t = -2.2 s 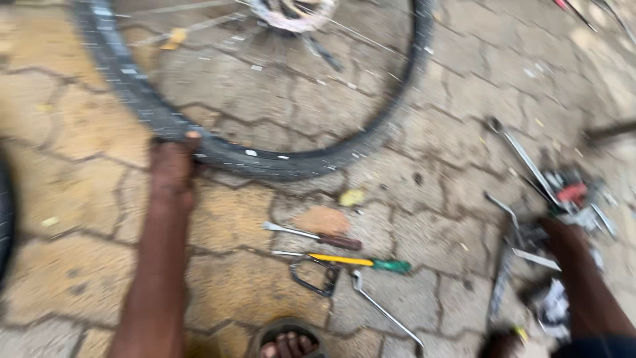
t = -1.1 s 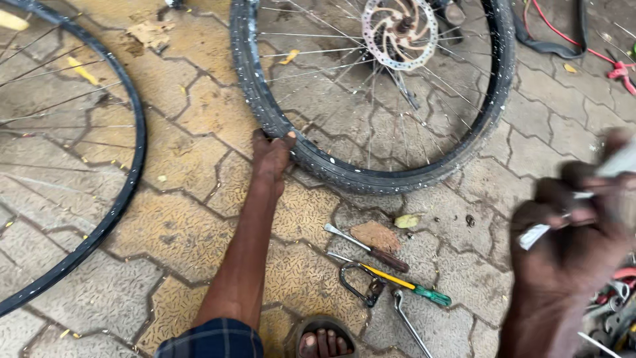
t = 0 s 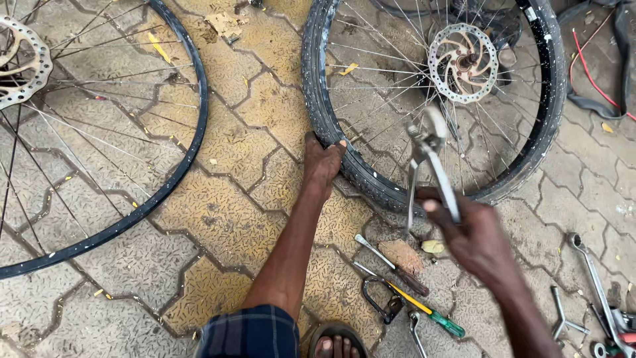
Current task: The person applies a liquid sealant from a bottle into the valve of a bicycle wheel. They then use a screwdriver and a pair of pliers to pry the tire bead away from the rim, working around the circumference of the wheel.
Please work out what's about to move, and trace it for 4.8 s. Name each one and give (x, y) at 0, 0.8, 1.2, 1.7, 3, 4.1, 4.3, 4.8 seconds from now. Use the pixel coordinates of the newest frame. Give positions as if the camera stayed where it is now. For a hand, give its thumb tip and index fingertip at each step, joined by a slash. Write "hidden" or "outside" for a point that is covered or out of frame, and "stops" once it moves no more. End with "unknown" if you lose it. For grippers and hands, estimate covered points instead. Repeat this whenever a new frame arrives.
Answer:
bicycle wheel with black tire: (439, 78) (434, 77) (432, 78) (430, 74) (424, 79) stops
silver slip-joint pliers: (427, 164) (440, 173) (414, 158) (401, 164) (397, 170) (413, 141) (412, 141) (419, 139)
left hand: (345, 147)/(310, 133) (334, 147)/(307, 131) (333, 149)/(319, 145) (345, 152)/(334, 147) (348, 156)/(337, 151) (344, 152)/(330, 149) (352, 159)/(329, 146) (352, 159)/(333, 148)
right hand: (431, 211)/(425, 198) (423, 170)/(419, 168) (397, 159)/(401, 152) (386, 169)/(384, 167) (386, 172)/(387, 165) (397, 143)/(402, 152) (392, 144)/(405, 154) (397, 140)/(408, 146)

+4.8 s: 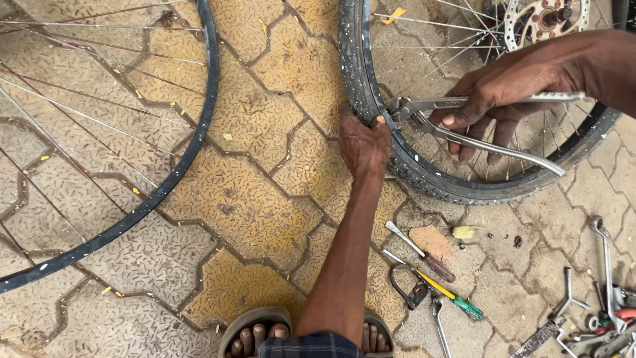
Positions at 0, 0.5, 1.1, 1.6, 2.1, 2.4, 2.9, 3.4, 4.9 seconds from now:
silver slip-joint pliers: (472, 121) (456, 158) (475, 121) (441, 168) (462, 151) (465, 154) (468, 131) (454, 160) (402, 225)
left hand: (377, 131)/(353, 113) (377, 131)/(351, 113) (378, 130)/(354, 115) (381, 133)/(358, 117) (381, 131)/(352, 112) (378, 125)/(356, 116) (377, 130)/(348, 113) (378, 131)/(357, 118) (357, 98)/(315, 76)
right hand: (447, 123)/(450, 124) (438, 157)/(432, 154) (456, 129)/(447, 105) (439, 180)/(419, 140) (434, 154)/(429, 137) (438, 158)/(429, 132) (445, 134)/(444, 110) (432, 164)/(424, 141) (384, 83)/(374, 71)

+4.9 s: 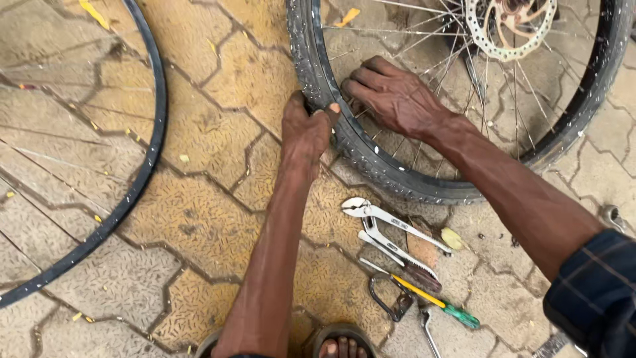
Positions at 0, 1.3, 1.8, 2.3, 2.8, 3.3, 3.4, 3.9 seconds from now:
left hand: (335, 109)/(295, 92) (322, 110)/(295, 90) (324, 107)/(296, 85) (324, 100)/(308, 89) (323, 108)/(296, 86) (314, 104)/(291, 83) (314, 109)/(283, 86) (314, 103)/(287, 83)
right hand: (361, 91)/(351, 81) (352, 98)/(346, 92) (362, 85)/(346, 89) (367, 87)/(349, 88) (372, 107)/(338, 90) (369, 107)/(345, 88) (368, 108)/(348, 94) (366, 98)/(350, 93)

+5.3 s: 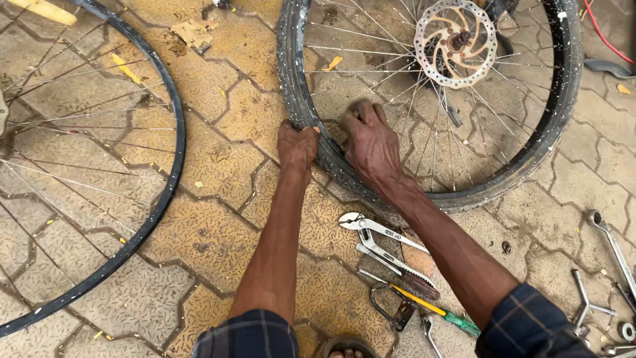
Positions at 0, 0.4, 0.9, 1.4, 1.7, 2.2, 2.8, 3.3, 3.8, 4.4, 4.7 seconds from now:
right hand: (361, 131)/(343, 120) (358, 133)/(339, 114) (355, 134)/(335, 113) (361, 138)/(348, 131) (365, 135)/(350, 129) (362, 132)/(338, 112) (358, 124)/(347, 114) (365, 128)/(344, 111) (357, 114)/(346, 111) (365, 121)/(341, 111) (363, 120)/(349, 115)

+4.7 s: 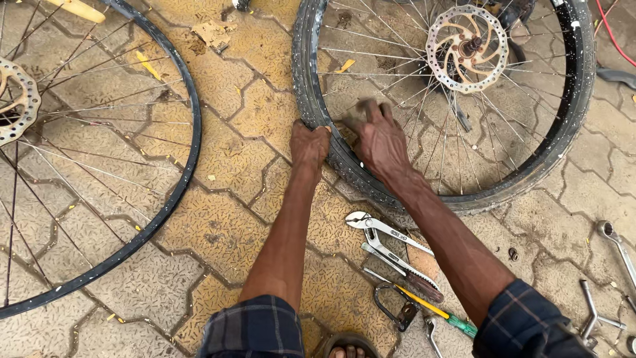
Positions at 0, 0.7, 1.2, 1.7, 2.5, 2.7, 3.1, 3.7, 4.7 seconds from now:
bicycle wheel with black tire: (443, 66) (443, 65) (438, 68) (443, 71) (437, 93) (431, 86) (433, 88) (420, 82) (408, 87)
brown-handled screwdriver: (404, 272) (404, 272) (404, 272) (404, 272) (492, 248) (467, 260) (447, 246) (427, 233) (423, 172)
left hand: (322, 138)/(307, 128) (322, 139)/(304, 125) (327, 119)/(305, 119) (370, 166)/(320, 154) (350, 117)/(326, 130) (375, 149)/(352, 156) (385, 167)/(357, 150) (381, 174)/(327, 156) (359, 183)/(340, 169)
right hand: (369, 125)/(355, 120) (378, 128)/(369, 120) (448, 266)/(444, 263) (425, 293)/(422, 298) (454, 244)/(461, 236) (448, 264)/(460, 240) (450, 260)/(443, 234) (439, 241)/(428, 215) (428, 170)/(415, 164)

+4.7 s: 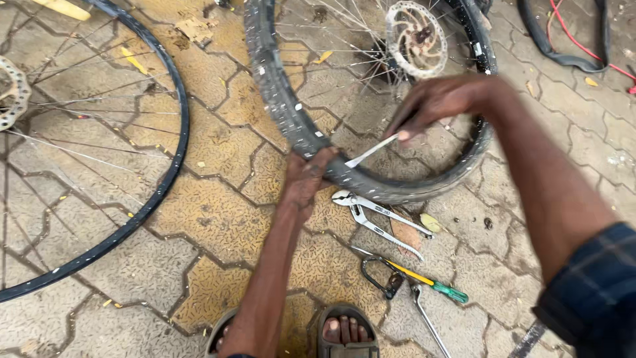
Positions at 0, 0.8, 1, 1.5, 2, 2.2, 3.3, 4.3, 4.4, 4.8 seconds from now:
bicycle wheel with black tire: (376, 66) (391, 55) (393, 51) (402, 48) (393, 47) stops
brown-handled screwdriver: (394, 138) (366, 113) (362, 105) (354, 89) (364, 82) (370, 93) (376, 92) (357, 75) (359, 74) (359, 69)
yellow screwdriver with green handle: (410, 273) (410, 273) (410, 273) (409, 277) (426, 298) (424, 253) (385, 209) (408, 161) (425, 173) (394, 206)
left hand: (338, 152)/(323, 147) (343, 137)/(284, 119) (336, 127)/(292, 128) (325, 109)/(275, 117) (331, 107)/(277, 108) (335, 112)/(280, 103) (343, 107)/(288, 101) (325, 83)/(268, 75) (324, 82)/(271, 73) (325, 78)/(279, 69)
right hand: (399, 138)/(389, 138) (366, 115)/(362, 115) (360, 104)/(357, 103) (422, 291)/(420, 276) (445, 313)/(442, 308) (432, 296)/(427, 280) (390, 249)/(394, 225) (442, 167)/(429, 178) (451, 201)/(444, 196) (408, 249)/(408, 226)

